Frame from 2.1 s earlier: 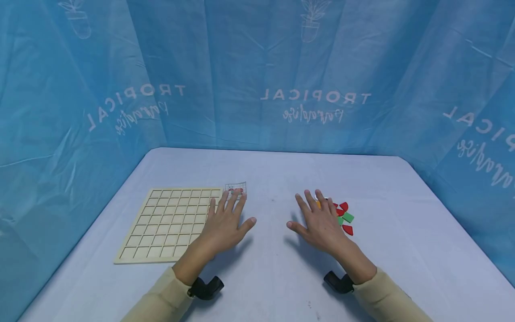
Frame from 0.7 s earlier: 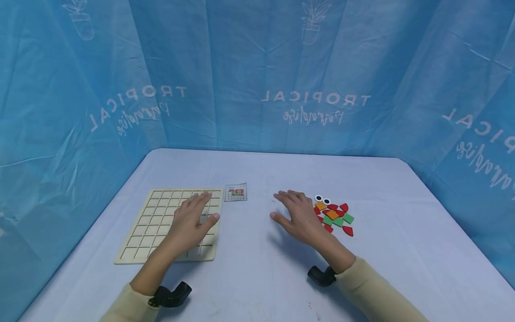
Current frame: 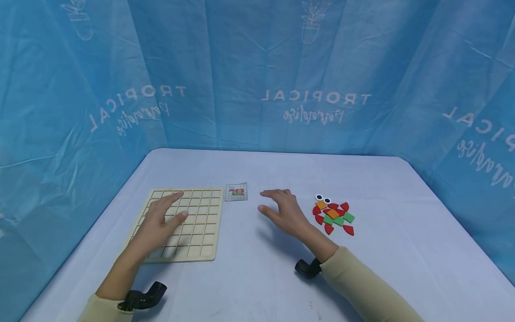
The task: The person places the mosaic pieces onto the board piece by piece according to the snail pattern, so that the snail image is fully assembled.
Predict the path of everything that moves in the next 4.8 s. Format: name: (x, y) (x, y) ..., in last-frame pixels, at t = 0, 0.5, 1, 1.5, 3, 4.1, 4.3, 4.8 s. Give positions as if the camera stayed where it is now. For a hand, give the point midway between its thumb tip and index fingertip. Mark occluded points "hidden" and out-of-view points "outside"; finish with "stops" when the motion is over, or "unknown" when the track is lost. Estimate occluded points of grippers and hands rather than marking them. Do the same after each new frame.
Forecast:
wooden grid board: (174, 224) (174, 224) (174, 224) (174, 224) (174, 224) (175, 224) (175, 224) (190, 225)
snail pattern card: (236, 191) (236, 191) (236, 191) (236, 191) (236, 193) (239, 192) (241, 192) (253, 193)
left hand: (181, 201) (162, 202) (149, 206) (140, 210) (139, 218) (139, 218) (139, 219) (153, 219)
right hand: (253, 200) (247, 198) (240, 194) (236, 192) (233, 192) (238, 193) (241, 193) (252, 194)

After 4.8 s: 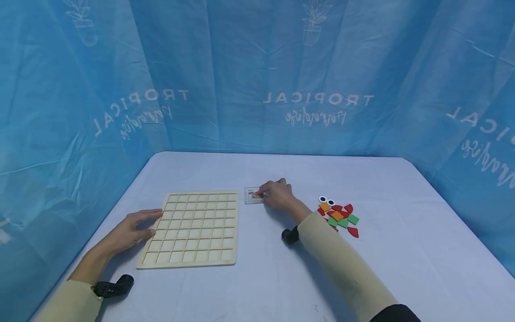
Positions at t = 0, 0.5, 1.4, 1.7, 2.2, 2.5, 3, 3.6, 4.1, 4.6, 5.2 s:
wooden grid board: (194, 228) (217, 228) (251, 228) (260, 227) (272, 226) stops
snail pattern card: (256, 195) (270, 195) (299, 193) (307, 192) (316, 192) stops
left hand: (157, 222) (177, 221) (210, 221) (220, 220) (231, 219) stops
right hand: (255, 196) (268, 197) (297, 195) (305, 195) (314, 195) (316, 194) (328, 192) (344, 205) stops

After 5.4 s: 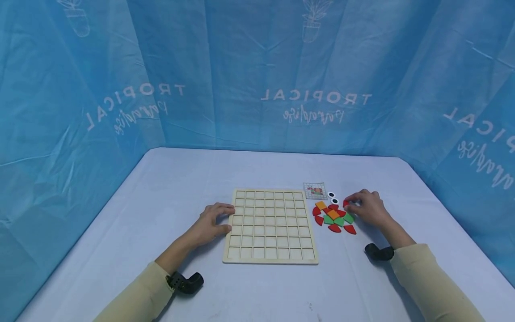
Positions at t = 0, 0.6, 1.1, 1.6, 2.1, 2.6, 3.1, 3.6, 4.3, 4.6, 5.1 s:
red quarter-circle tile: (346, 203) (328, 200) (300, 205) (290, 209) stops
right hand: (339, 205) (321, 200) (292, 205) (283, 209) (282, 212) (294, 204) (329, 213) (345, 229) (337, 229) (336, 229) (332, 225)

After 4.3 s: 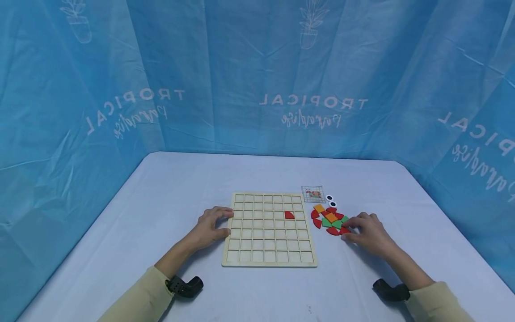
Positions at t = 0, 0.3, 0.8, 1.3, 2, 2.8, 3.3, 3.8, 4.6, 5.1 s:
red quarter-circle tile: (344, 231) (344, 231) (340, 228) (314, 221) (291, 222) stops
right hand: (335, 232) (334, 231) (330, 227) (305, 221) (283, 223) (282, 223) (303, 214) (330, 213) (324, 216) (326, 217)

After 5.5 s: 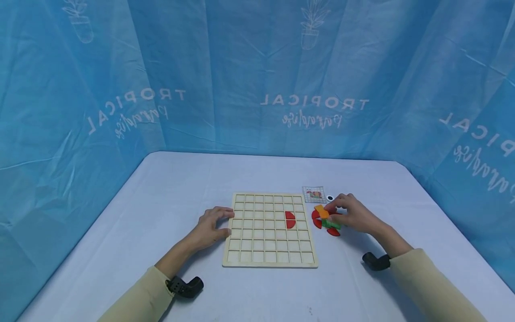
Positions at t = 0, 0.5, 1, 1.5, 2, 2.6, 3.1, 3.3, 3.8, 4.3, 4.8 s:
orange square tile: (324, 214) (299, 212) (282, 211) (280, 212) stops
right hand: (319, 214) (295, 212) (279, 211) (277, 212) (276, 213) (277, 212) (297, 203) (304, 204) (309, 207) (313, 209) (313, 208)

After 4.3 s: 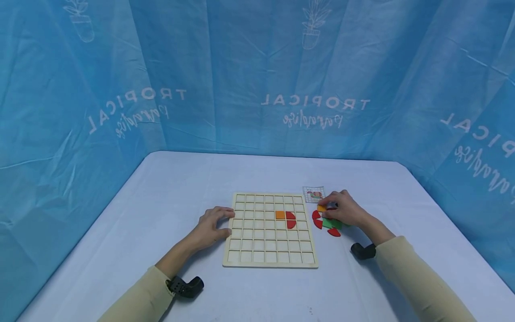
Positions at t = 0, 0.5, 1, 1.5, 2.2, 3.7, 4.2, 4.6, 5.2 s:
orange square tile: (321, 208) (321, 208) (320, 208) (306, 209) (284, 221) stops
red quarter-circle tile: (332, 210) (332, 210) (332, 210) (332, 210) (332, 210) (332, 210) (332, 210) (332, 210) (321, 209)
right hand: (314, 209) (314, 209) (314, 209) (300, 209) (279, 221) (286, 215) (318, 211) (329, 212) (318, 210)

